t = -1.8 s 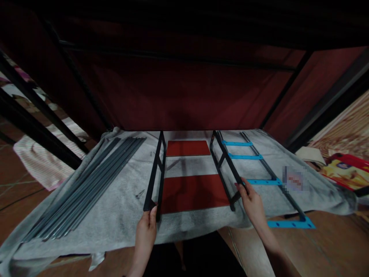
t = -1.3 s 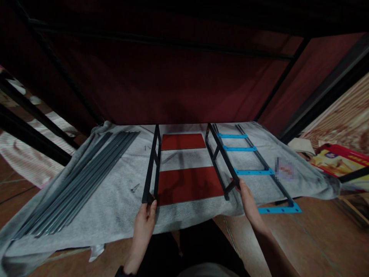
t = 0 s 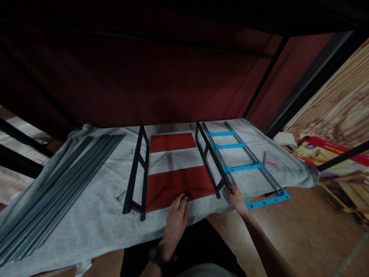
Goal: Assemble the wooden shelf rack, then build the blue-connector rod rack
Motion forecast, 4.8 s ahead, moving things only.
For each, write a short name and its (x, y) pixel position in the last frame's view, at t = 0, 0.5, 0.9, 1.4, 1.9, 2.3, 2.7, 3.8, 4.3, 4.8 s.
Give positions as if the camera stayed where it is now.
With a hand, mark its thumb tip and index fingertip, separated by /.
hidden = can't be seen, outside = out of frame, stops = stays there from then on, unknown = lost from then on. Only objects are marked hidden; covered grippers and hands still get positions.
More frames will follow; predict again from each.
large red-brown wooden shelf board: (179, 187) (179, 187) (179, 187) (180, 186) (179, 187) (180, 186) (181, 186) (180, 185) (180, 195) (181, 198)
left hand: (185, 207)/(188, 198) (183, 205)/(187, 197) (187, 202)/(189, 193) (187, 185)/(185, 176) (211, 199)/(210, 185) (217, 186)/(221, 173) (199, 178)/(198, 168) (201, 173)/(196, 167) (208, 186)/(208, 178) (214, 189)/(226, 172)
right hand: (228, 189)/(224, 186) (232, 192)/(228, 186) (222, 191)/(218, 191) (221, 192)/(220, 193) (222, 191)/(220, 192) (221, 190)/(221, 194) (221, 191)/(220, 194) (220, 188)/(214, 185) (220, 192)/(217, 190) (221, 196)/(216, 188)

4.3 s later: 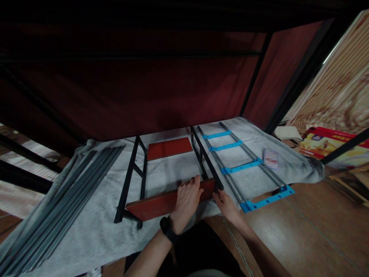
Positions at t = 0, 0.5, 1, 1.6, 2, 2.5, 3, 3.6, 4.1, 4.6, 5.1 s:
left hand: (200, 190)/(200, 181) (206, 192)/(215, 175) (212, 190)/(221, 181) (207, 188)/(220, 177) stops
right hand: (215, 194)/(212, 193) (217, 199)/(212, 191) (220, 195)/(217, 197) (217, 190)/(217, 195) (219, 187)/(217, 193) (217, 189)/(217, 195) stops

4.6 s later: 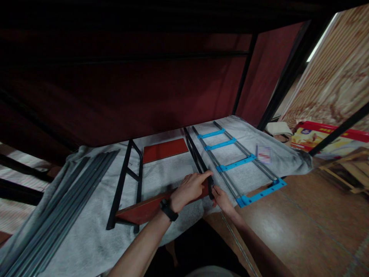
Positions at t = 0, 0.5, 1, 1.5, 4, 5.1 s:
black metal side frame: (127, 180) (127, 180) (127, 180) (127, 180) (125, 191) (125, 190)
large red-brown wooden shelf board: (164, 204) (165, 204) (166, 205) (166, 205) (186, 197) (186, 197)
left hand: (201, 187)/(213, 175) (201, 187)/(212, 176) (204, 186)/(213, 178) (205, 187)/(214, 179) (134, 221)/(133, 226) (133, 223)/(134, 223)
right hand: (211, 190)/(211, 193) (212, 188)/(211, 193) (212, 191)/(212, 194) (213, 193)/(212, 195) (212, 184)/(214, 178) (214, 183)/(215, 177)

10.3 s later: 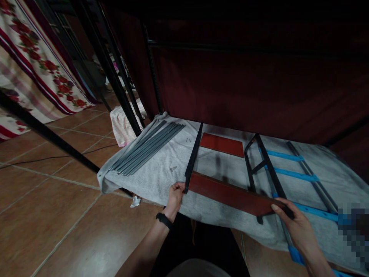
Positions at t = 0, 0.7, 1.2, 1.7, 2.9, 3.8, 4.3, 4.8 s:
large red-brown wooden shelf board: (229, 195) (227, 194) (221, 190) (224, 192) (230, 196) (224, 195) stops
left hand: (186, 185)/(187, 187) (186, 184)/(185, 187) (185, 186)/(183, 185) (184, 190)/(185, 188) (196, 183)/(192, 177) (189, 188)/(191, 173) (167, 172)/(171, 168) (166, 173)/(168, 172)
right hand: (274, 205)/(274, 200) (273, 204)/(272, 198) (272, 200)/(270, 195) (272, 201)/(269, 193) (225, 198)/(218, 184) (195, 185)/(182, 173) stops

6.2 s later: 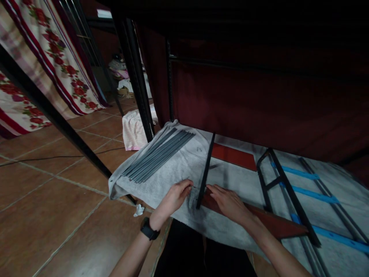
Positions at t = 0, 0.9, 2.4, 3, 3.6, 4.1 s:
small metal screw: (195, 187) (202, 188) hidden hidden hidden (203, 185)
left hand: (192, 188)/(196, 191) (195, 188)/(196, 188) (191, 193)/(197, 190) (192, 189)/(204, 188) (194, 189)/(206, 188) (198, 186)/(202, 187)

